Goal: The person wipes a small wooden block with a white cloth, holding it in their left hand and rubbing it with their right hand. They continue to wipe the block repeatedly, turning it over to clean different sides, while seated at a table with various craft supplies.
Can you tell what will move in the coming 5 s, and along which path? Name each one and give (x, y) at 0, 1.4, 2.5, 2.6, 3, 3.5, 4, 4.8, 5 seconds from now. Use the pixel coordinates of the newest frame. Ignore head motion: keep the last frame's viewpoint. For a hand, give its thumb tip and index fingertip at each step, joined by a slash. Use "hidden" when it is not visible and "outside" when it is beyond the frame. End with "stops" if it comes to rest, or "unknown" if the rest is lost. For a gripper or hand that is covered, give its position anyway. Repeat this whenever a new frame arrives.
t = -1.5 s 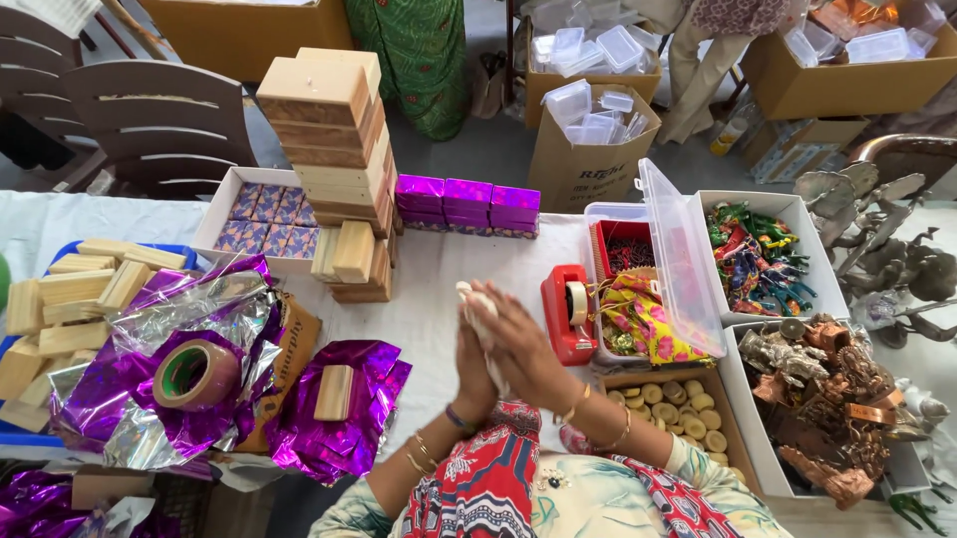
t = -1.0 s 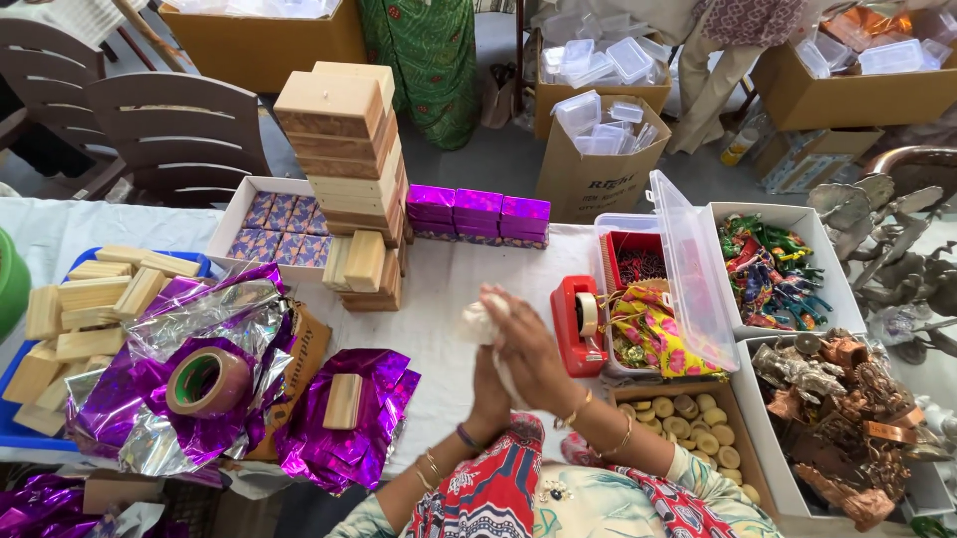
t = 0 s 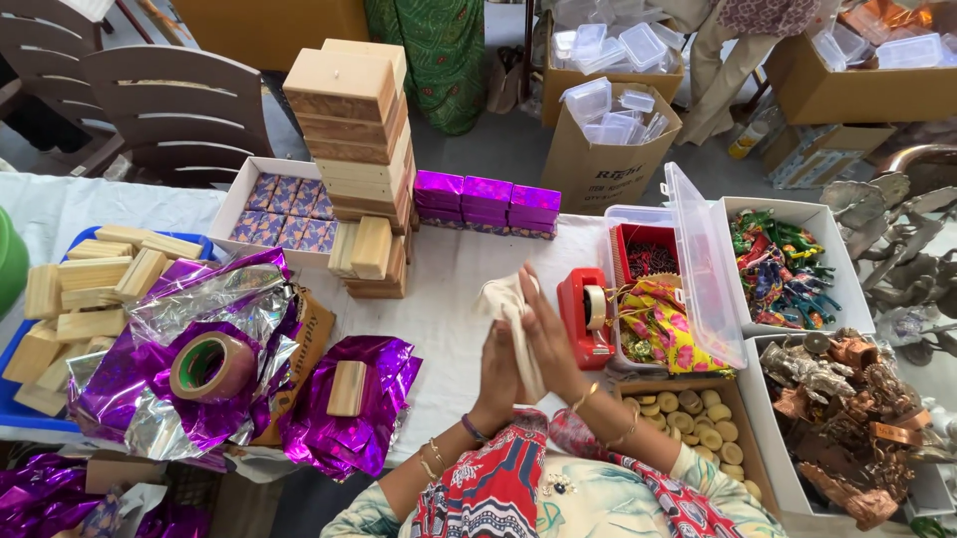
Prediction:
small wooden block: hidden (534, 362) (517, 362) (526, 352) (524, 359) (521, 359) (518, 359) (473, 323) (478, 327)
white cloth: (511, 326) (560, 340) (522, 347) (536, 322) (531, 329) (521, 346) (535, 359) (526, 385) (548, 389)
left hand: (499, 330)/(520, 314) (549, 384)/(546, 348) (533, 373)/(525, 345) (536, 370)/(528, 339) (532, 375)/(531, 348) (533, 372)/(531, 353) (533, 367)/(517, 346) (478, 332)/(461, 328) (484, 334)/(465, 332)
right hand: (521, 324)/(519, 284) (554, 334)/(552, 319) (523, 346)/(514, 320) (527, 342)/(520, 315) (531, 337)/(521, 314) (524, 354)/(515, 332) (540, 340)/(534, 336) (546, 409)/(541, 335) (559, 409)/(539, 343)

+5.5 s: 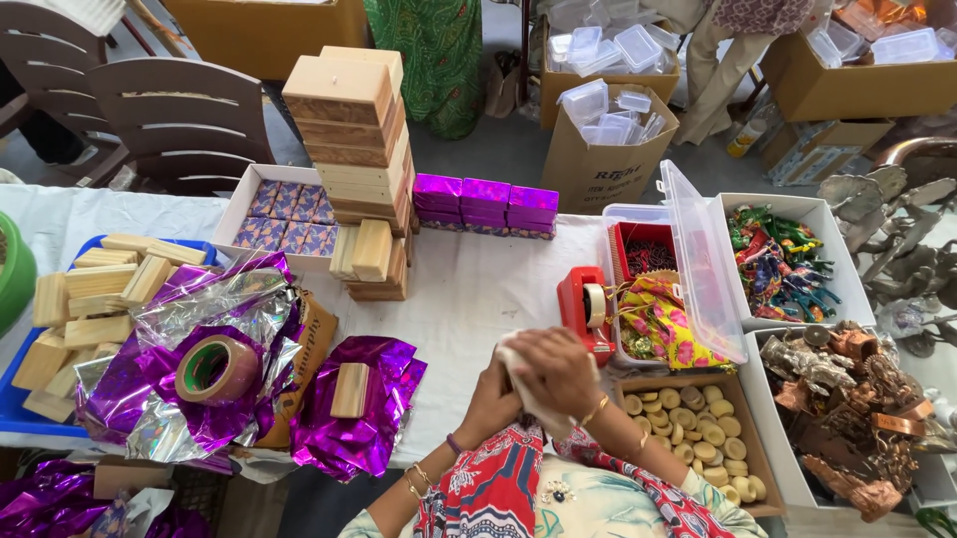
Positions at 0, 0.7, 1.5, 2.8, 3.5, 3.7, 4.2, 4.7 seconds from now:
small wooden block: hidden hidden (536, 365) (519, 349) (520, 356) (530, 386) (443, 443) (438, 473)
white cloth: (529, 389) (520, 379) (557, 357) (536, 325) (541, 412) (554, 370) (462, 433) (441, 516)
left hand: (528, 377)/(519, 353) (531, 381)/(528, 352) (545, 386)/(533, 353) (518, 357)/(511, 325) (513, 364)/(516, 336) (525, 396)/(529, 368) (461, 488)/(449, 435) (434, 496)/(430, 457)
right hand: (521, 352)/(514, 337) (523, 346)/(517, 336) (563, 312)/(544, 326) (535, 329)/(537, 285) (535, 385)/(543, 338) (544, 371)/(550, 324) (461, 419)/(458, 383) (454, 493)/(458, 449)

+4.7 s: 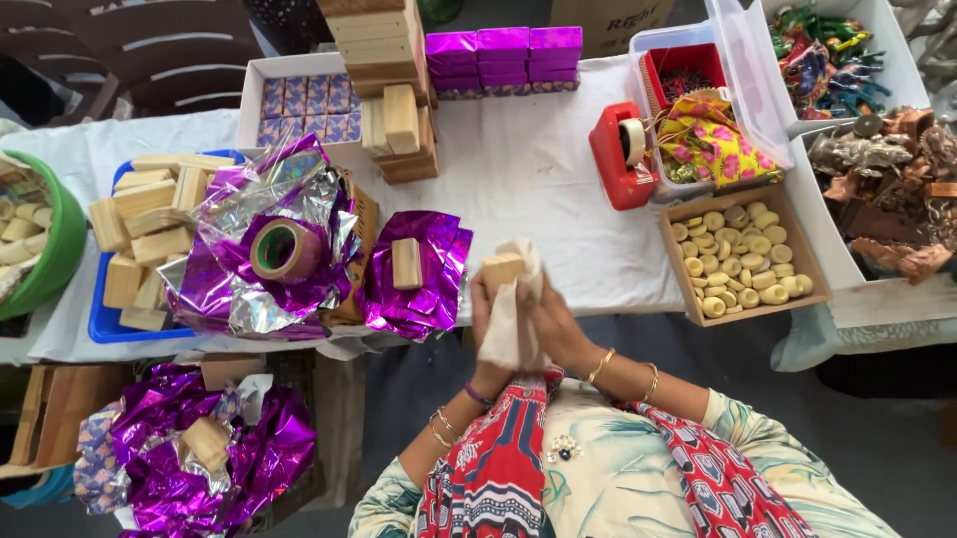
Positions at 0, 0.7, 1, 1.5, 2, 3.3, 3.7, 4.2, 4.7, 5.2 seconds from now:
small wooden block: (502, 278) (562, 187) (533, 166) (532, 159) (560, 133) (526, 204) (516, 202) (514, 195) (517, 190) (521, 185)
white cloth: (511, 315) (570, 232) (566, 227) (570, 206) (593, 190) (556, 214) (531, 175) (518, 161) (506, 174) (538, 154)
left hand: (504, 294)/(492, 269) (557, 206)/(558, 191) (530, 170)/(529, 163) (529, 166)/(529, 160) (558, 140)/(539, 125) (533, 222)/(522, 196) (525, 217)/(518, 190) (527, 201)/(520, 186) (522, 207)/(519, 195) (530, 194)/(521, 169)
right hand: (521, 291)/(516, 261) (574, 208)/(572, 169) (554, 205)/(551, 173) (551, 183)/(541, 153) (580, 161)/(565, 138) (546, 208)/(539, 187) (523, 199)/(514, 162) (513, 184)/(503, 154) (507, 184)/(493, 161) (530, 165)/(521, 141)

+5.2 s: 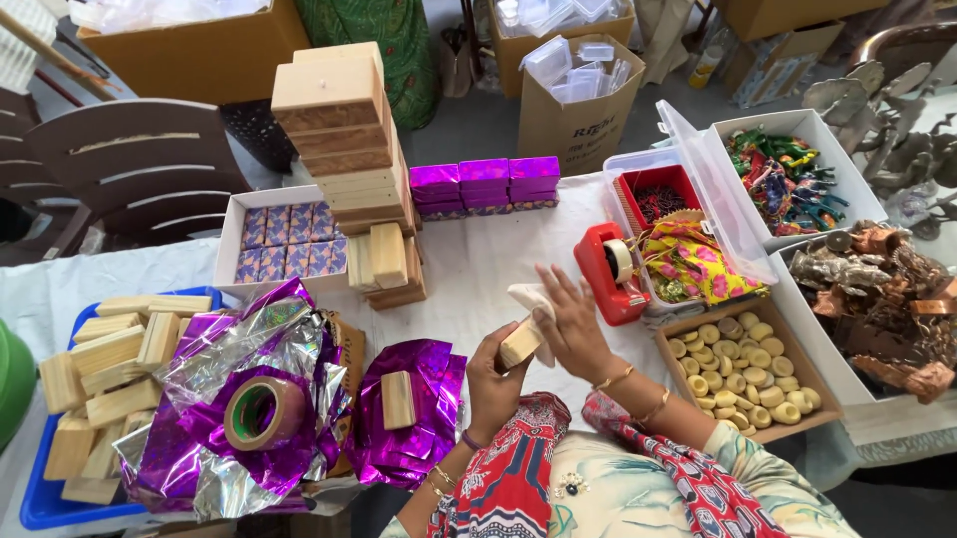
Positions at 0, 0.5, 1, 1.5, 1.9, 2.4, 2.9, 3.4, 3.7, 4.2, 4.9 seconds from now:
small wooden block: (520, 344) (513, 356) hidden hidden hidden hidden hidden (516, 360) (509, 349) (510, 323) (519, 317)
white cloth: (535, 314) (523, 327) (509, 352) (508, 352) (506, 343) (512, 342) (529, 357) (540, 347) (540, 337) (539, 364) (541, 322)
left hand: (531, 354)/(518, 326) (530, 362)/(520, 340) (520, 371)/(512, 351) (525, 376)/(517, 354) (523, 366)/(516, 348) (525, 369)/(520, 352) (534, 374)/(530, 362) (537, 367)/(525, 343) (525, 354)/(516, 334) (489, 314)/(492, 295) (508, 322)/(522, 303)
right hand: (528, 326)/(516, 300) (522, 340)/(514, 317) (507, 363)/(496, 336) (513, 359)/(499, 338) (519, 355)/(504, 345) (511, 360)/(500, 336) (515, 367)/(507, 354) (531, 352)/(523, 327) (527, 331)/(522, 311) (533, 333)/(526, 321) (533, 293)/(522, 279)

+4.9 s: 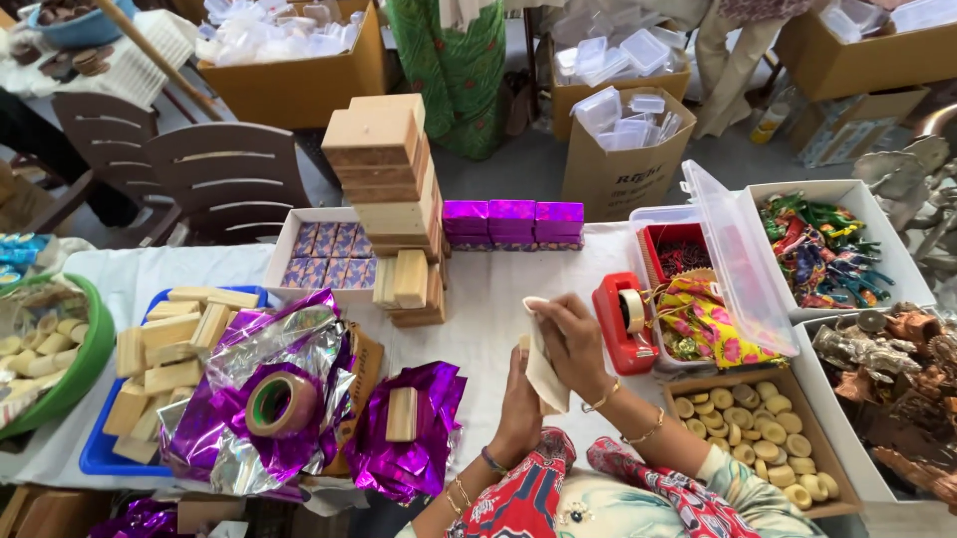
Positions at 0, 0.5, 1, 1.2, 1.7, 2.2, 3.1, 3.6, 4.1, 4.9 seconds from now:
small wooden block: (528, 353) (504, 347) (506, 354) (516, 363) (505, 340) (506, 330) (517, 379) (499, 352) (502, 352) (541, 385)
white cloth: (544, 360) (531, 404) (534, 418) (537, 373) (525, 384) (507, 398) (565, 357) (507, 411) (499, 409) (561, 354)
left hand: (515, 356)/(534, 339) (486, 355)/(510, 345) (480, 356)/(523, 353) (496, 355)/(518, 336) (492, 342)/(521, 326) (487, 336)/(511, 325) (514, 372)/(514, 355) (484, 358)/(504, 349) (480, 358)/(510, 343) (520, 345)/(550, 340)
right hand: (541, 331)/(531, 317) (517, 380)/(512, 370) (510, 410)/(506, 398) (521, 345)/(511, 322) (525, 349)/(517, 313) (507, 368)/(506, 325) (568, 315)/(558, 313) (514, 380)/(507, 347) (501, 385)/(495, 351) (574, 343)/(599, 291)

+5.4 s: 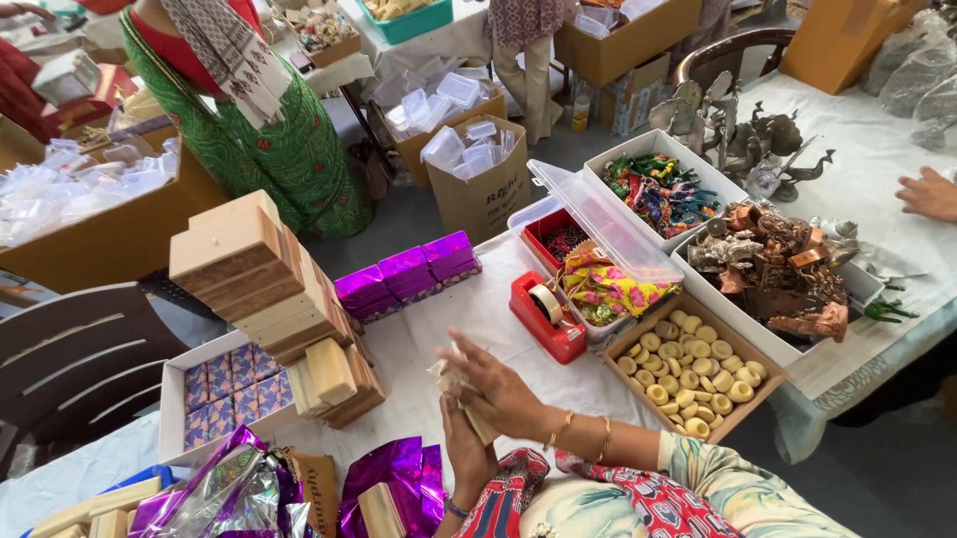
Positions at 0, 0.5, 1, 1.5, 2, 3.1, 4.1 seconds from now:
small wooden block: (476, 414) (469, 419) (480, 402) (430, 374) (443, 374) (442, 383) (491, 354)
white cloth: (455, 380) (452, 389) (466, 375) (450, 385) (472, 388) (484, 378) (485, 376)
left hand: (459, 408)/(455, 383) (434, 400)/(454, 376) (462, 390)/(462, 366) (422, 389)/(435, 369) (428, 397)/(450, 366) (463, 379)/(443, 360) (504, 399)/(488, 385)
right hand: (457, 397)/(439, 358) (470, 413)/(446, 382) (480, 394)/(459, 362) (468, 398)/(443, 361) (490, 403)/(462, 365) (502, 400)/(469, 355) (501, 391)/(469, 370)

